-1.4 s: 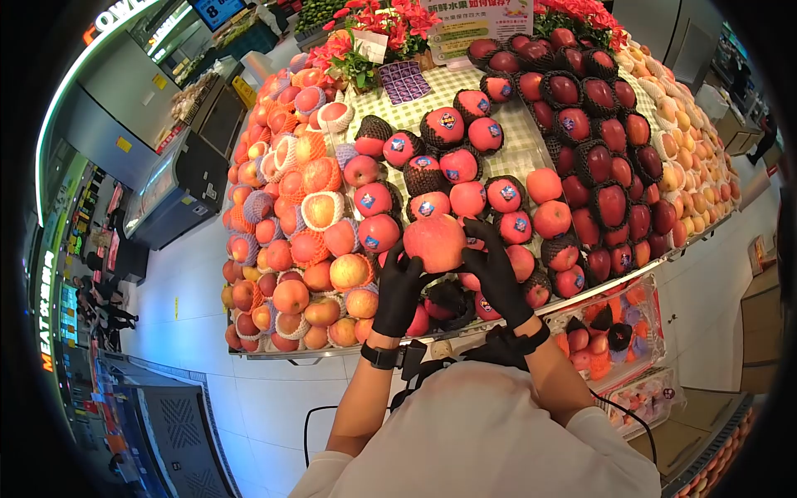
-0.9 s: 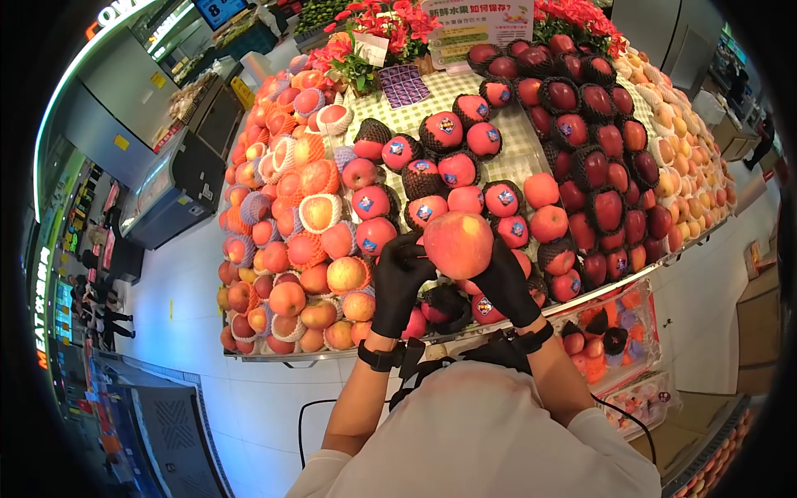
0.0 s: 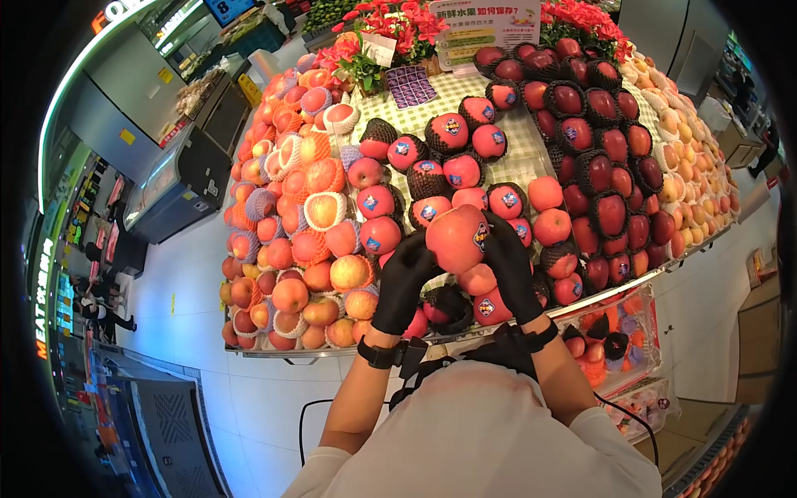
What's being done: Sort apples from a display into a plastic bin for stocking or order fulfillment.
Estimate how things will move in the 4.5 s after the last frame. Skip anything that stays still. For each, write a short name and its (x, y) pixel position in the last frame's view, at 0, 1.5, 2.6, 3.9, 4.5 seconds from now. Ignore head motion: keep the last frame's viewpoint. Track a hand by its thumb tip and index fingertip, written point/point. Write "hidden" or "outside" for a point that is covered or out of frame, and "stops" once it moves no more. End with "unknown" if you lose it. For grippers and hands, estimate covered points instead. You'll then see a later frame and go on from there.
red-yellow apple with sticker: (457, 239) (427, 254) (448, 285) (591, 350) (593, 351)
left hand: (444, 255)/(439, 235) (397, 244)/(433, 242) (454, 318)/(449, 260) (556, 362)/(576, 329) (540, 353)/(544, 347)
right hand: (481, 241)/(483, 216) (468, 266)/(462, 248) (434, 308)/(463, 257) (583, 363)/(597, 341) (584, 350)/(594, 349)

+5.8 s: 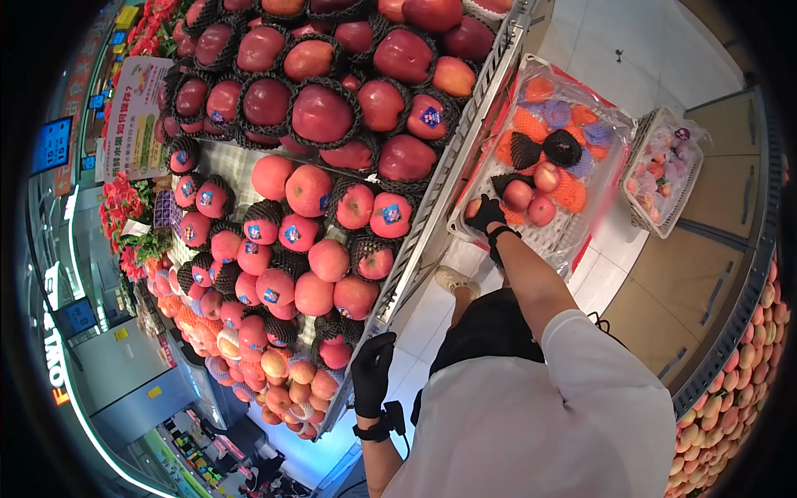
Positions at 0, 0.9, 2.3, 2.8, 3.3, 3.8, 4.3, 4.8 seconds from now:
pink-red apple with blue sticker: (275, 288) (275, 288) (275, 288) (275, 288) (275, 288) (273, 289) (267, 293) (254, 333)
left hand: (390, 349)/(391, 338) (386, 340)/(390, 332) (310, 361)/(312, 356) (309, 366)/(310, 360) (292, 367)/(294, 361) (293, 375)/(293, 369) (277, 375)/(279, 369) (249, 356)/(246, 336)
right hand: (467, 221)/(482, 197) (522, 184)/(520, 185) (375, 272)/(377, 273) (323, 322)/(325, 317) (277, 316)/(266, 293) (275, 311)/(250, 287) (265, 320)/(243, 286) (247, 375)/(220, 341)

